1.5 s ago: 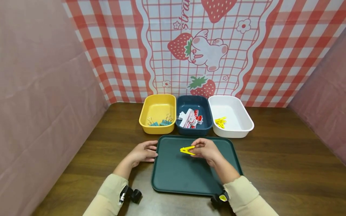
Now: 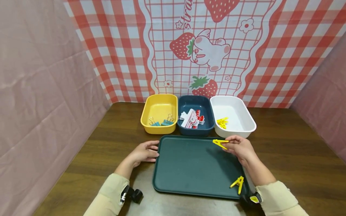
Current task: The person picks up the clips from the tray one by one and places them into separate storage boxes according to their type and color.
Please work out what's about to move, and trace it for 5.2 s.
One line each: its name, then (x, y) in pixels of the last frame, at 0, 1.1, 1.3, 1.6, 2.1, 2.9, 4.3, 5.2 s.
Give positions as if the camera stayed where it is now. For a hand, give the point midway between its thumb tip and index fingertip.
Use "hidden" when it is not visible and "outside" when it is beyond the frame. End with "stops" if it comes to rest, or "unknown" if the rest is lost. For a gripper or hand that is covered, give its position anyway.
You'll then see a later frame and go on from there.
yellow plastic clothespin: (220, 143) (234, 128) (235, 127) (236, 124) (229, 128) stops
right hand: (225, 142) (239, 127) (240, 124) (241, 121) (241, 117) (241, 120) (239, 139) (233, 161)

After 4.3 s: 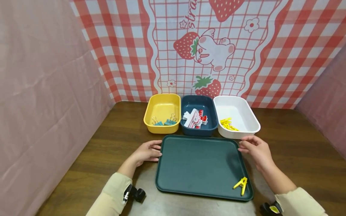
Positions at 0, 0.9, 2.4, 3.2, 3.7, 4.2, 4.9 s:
yellow plastic clothespin: (242, 184) (242, 184) (230, 173) (230, 156) (233, 145) (236, 136) (239, 123)
right hand: (242, 139) (237, 162) (229, 171) (232, 151) (236, 141) (240, 132) (243, 119)

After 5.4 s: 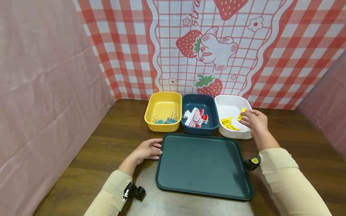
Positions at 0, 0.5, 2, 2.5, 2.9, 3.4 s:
yellow plastic clothespin: (242, 115) (241, 110) (228, 115) stops
right hand: (245, 111) (245, 107) (242, 108) (241, 110) (241, 113) (240, 121)

